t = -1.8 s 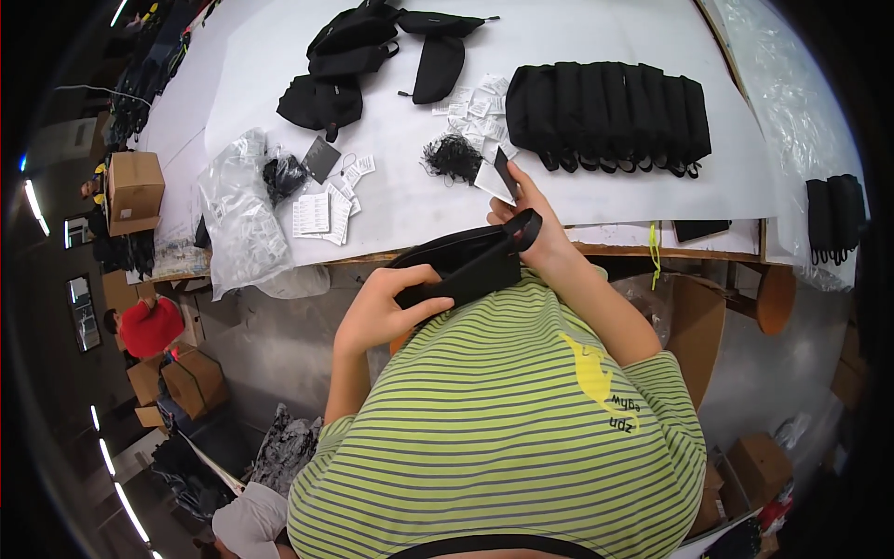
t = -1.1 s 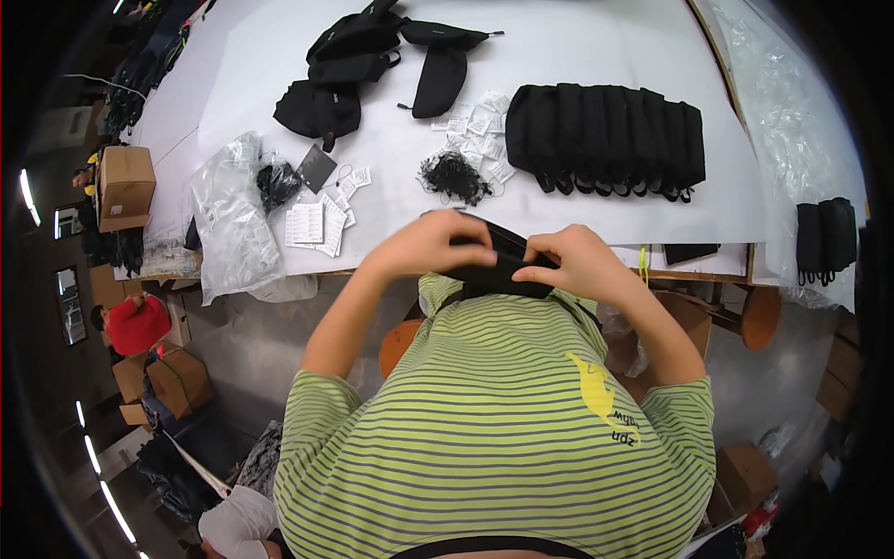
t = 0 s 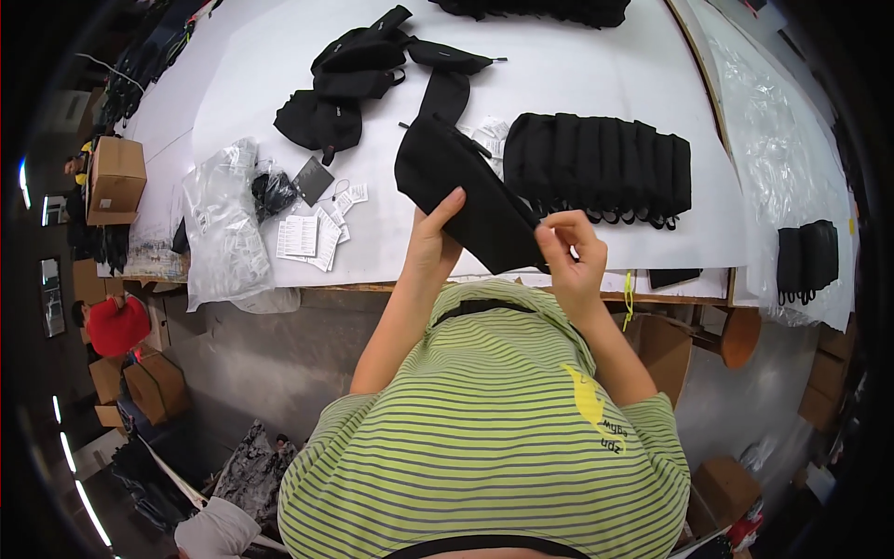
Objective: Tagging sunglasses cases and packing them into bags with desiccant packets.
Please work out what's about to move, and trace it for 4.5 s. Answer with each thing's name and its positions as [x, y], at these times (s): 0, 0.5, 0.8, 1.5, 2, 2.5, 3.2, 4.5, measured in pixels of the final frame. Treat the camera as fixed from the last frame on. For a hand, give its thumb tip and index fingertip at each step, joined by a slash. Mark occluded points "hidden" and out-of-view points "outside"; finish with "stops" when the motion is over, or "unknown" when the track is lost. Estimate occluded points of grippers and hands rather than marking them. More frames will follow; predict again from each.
black zippered sunglasses case: [468, 193] [498, 247] [475, 223] [506, 194] [540, 195] [508, 180] [514, 82] [463, 64]
row of black sunglasses cases: [598, 168] [598, 168] [598, 168] [598, 168] [598, 168] [606, 184] [579, 74] [543, 55]
left hand: [456, 193]/[457, 173] [500, 227]/[502, 213] [460, 188]/[478, 192] [501, 166]/[493, 152] [528, 144]/[517, 129] [534, 171]/[511, 171] [541, 79]/[522, 76] unknown
right hand: [529, 237]/[541, 234] [550, 185]/[555, 178] [522, 244]/[523, 239] [521, 248]/[532, 194] [576, 204]/[573, 179] [691, 204]/[690, 207] [625, 93]/[631, 96] [617, 80]/[633, 75]

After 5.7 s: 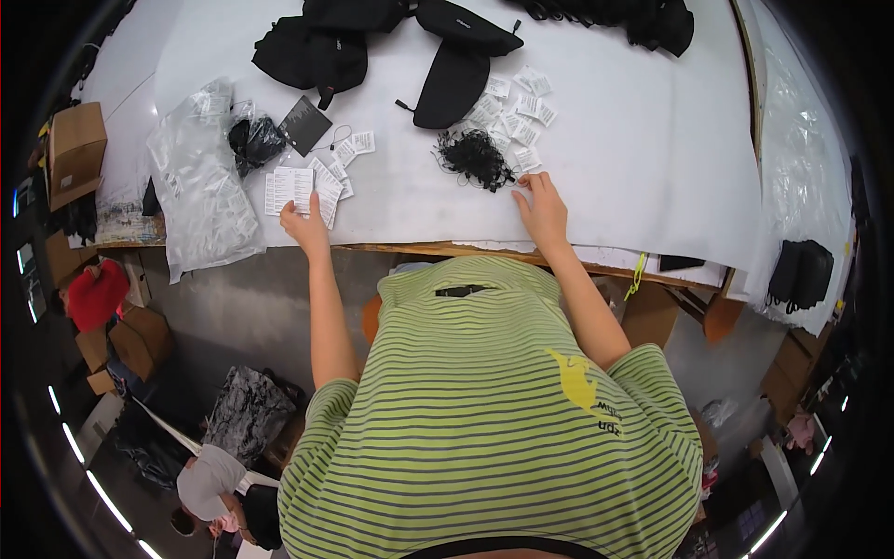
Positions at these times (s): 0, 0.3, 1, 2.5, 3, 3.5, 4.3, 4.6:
black zippered sunglasses case: [339, 63] [339, 63] [339, 63] [339, 63] [339, 63] [344, 60] [348, 149] [348, 149]
black and white hang tag: [292, 189] [295, 177] [298, 178] [285, 217] [291, 220] [341, 160] [351, 197] [326, 198]
thin black tag string: [514, 180] [537, 194] [538, 191] [328, 211] [316, 188] [361, 145] [345, 174] [339, 185]
left hand: [315, 195]/[289, 200] [323, 181]/[285, 180] [299, 178]/[271, 174] [305, 211]/[299, 206] [303, 185]/[310, 190] [343, 109]/[335, 103] [326, 168]/[329, 165] [314, 195]/[319, 193]
right hand: [521, 189]/[527, 188] [549, 209]/[553, 208] [540, 193]/[544, 193] [315, 211]/[323, 203] [314, 194]/[323, 189] [356, 161]/[361, 164] [357, 184]/[362, 178] [362, 193]/[371, 190]

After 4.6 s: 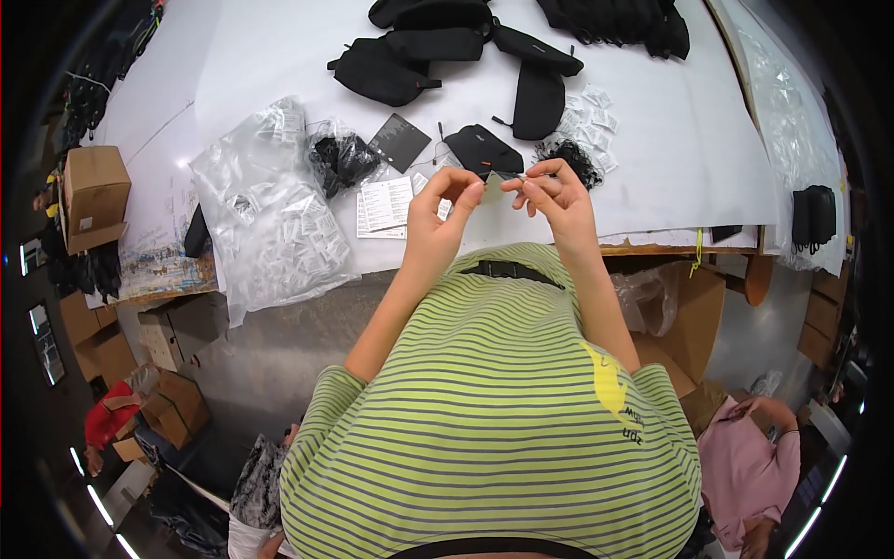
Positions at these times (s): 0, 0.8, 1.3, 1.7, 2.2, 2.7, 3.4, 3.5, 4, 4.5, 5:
black zippered sunglasses case: [483, 151] [483, 151] [478, 168] [510, 215] [587, 244] [630, 250] [614, 251] [614, 249] [607, 238] [606, 248] [607, 276]
black and white hang tag: [493, 189] [522, 220] [536, 237] hidden hidden hidden hidden hidden hidden hidden hidden
thin black tag string: [500, 177] [503, 197] hidden hidden hidden hidden hidden hidden hidden hidden hidden
left hand: [477, 187]/[476, 188] [499, 201]/[489, 201] [531, 254]/[524, 246] [507, 217]/[507, 189] [553, 254]/[568, 239] [602, 263]/[610, 247] [609, 269]/[603, 261] [609, 266]/[602, 261] [605, 254]/[599, 240] [606, 260]/[600, 249] [606, 288]/[593, 261]
right hand: [526, 184]/[530, 182] [511, 194]/[510, 199] [479, 195]/[483, 163] [529, 199]/[530, 201] [609, 231]/[602, 232] [644, 244]/[634, 242] [621, 226]/[622, 232] [619, 222]/[619, 227] [613, 211]/[613, 218] [616, 222]/[598, 209] [645, 245]/[629, 230]

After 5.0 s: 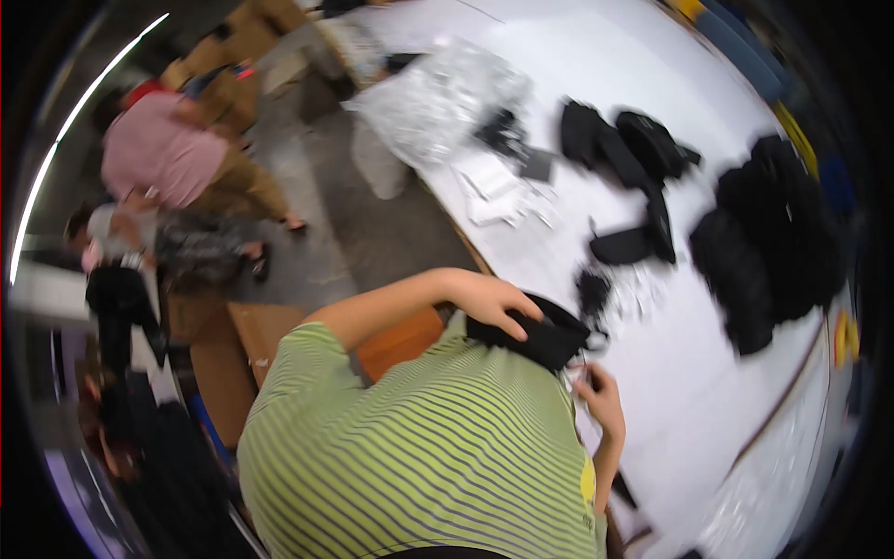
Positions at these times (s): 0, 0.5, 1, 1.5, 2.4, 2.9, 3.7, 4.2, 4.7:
black zippered sunglasses case: [534, 331] [549, 320] [567, 357] [606, 353] [588, 353] [618, 347] [617, 311] [625, 344] [623, 340]
black and white hang tag: hidden [651, 397] [647, 368] [628, 355] hidden hidden hidden hidden hidden
left hand: [524, 338]/[537, 324] [537, 315]/[536, 302] [548, 361]/[549, 347] [582, 362]/[597, 355] [637, 300]/[647, 295] [646, 332]/[653, 325] [622, 308]/[626, 308] [637, 355]/[640, 338] [635, 342]/[637, 331]
right hand: [574, 387]/[577, 369] [650, 402]/[651, 402] [651, 370]/[643, 358] [627, 357]/[624, 358] [585, 380]/[589, 386] [609, 385]/[615, 380] [628, 364]/[630, 356] [666, 359]/[687, 353] [694, 326]/[693, 320]

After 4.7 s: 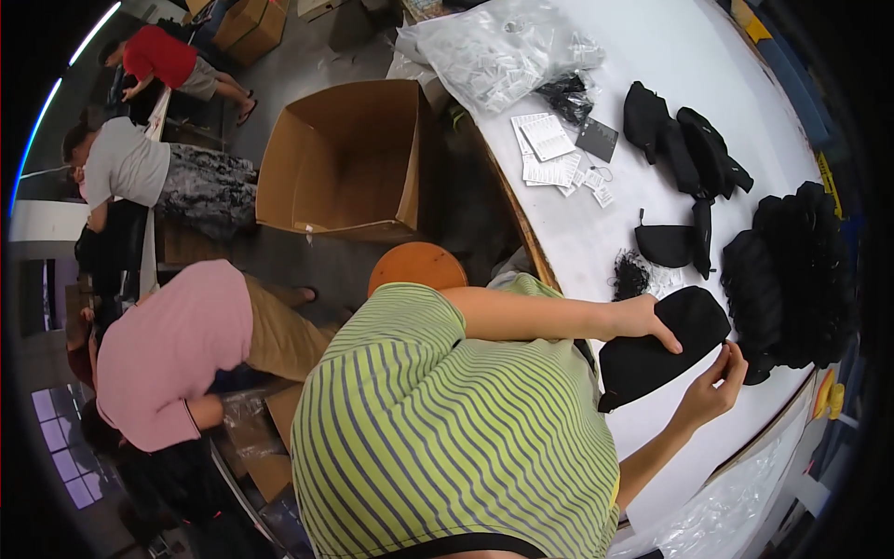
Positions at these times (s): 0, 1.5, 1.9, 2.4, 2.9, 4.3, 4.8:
black zippered sunglasses case: [662, 344] [612, 310] [590, 330] [577, 334] [573, 333] [691, 341] [683, 337]
left hand: [677, 351]/[676, 338] [612, 275]/[629, 222] [573, 311]/[604, 293] [563, 305]/[576, 301] [572, 306]/[576, 302] [569, 251]/[570, 253] [549, 184]/[546, 161]
right hand: [728, 348]/[729, 343] [641, 337]/[662, 306] [617, 365]/[633, 340] [613, 375]/[629, 356] [606, 377]/[613, 364] [659, 363]/[671, 356] [623, 330]/[622, 334]

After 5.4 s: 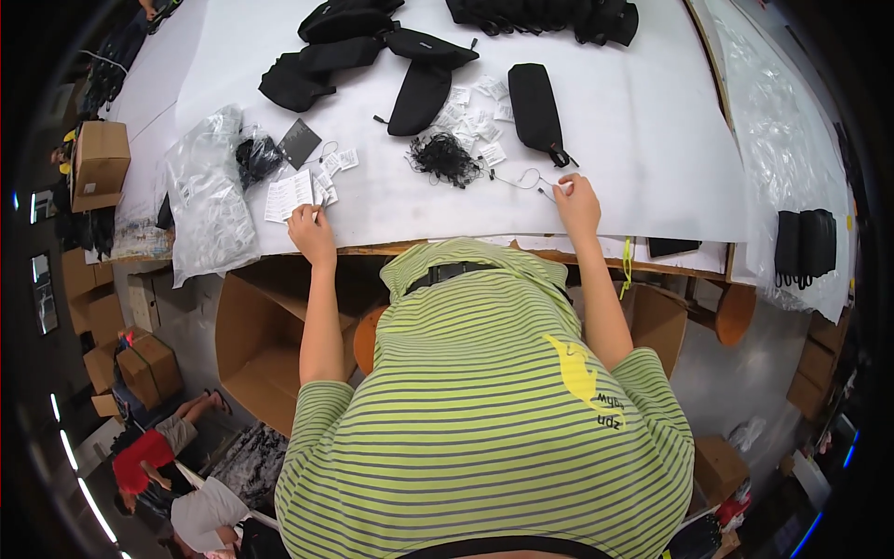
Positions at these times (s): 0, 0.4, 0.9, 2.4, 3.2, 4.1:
black and white hang tag: [292, 193] [397, 212] [391, 204] [417, 195] [431, 217] [442, 260]
thin black tag string: [545, 183] [536, 181] [514, 198] [484, 198] [482, 210] [465, 222]
left hand: [321, 211]/[317, 210] [405, 230]/[401, 227] [403, 210]/[397, 197] [414, 193]/[410, 185] [448, 222]/[437, 198] [450, 225]/[452, 227]
right hand: [558, 188]/[566, 186] [553, 182]/[558, 182] [525, 177]/[522, 178] [470, 199]/[476, 195] [472, 209]/[480, 200] [463, 231]/[468, 222]

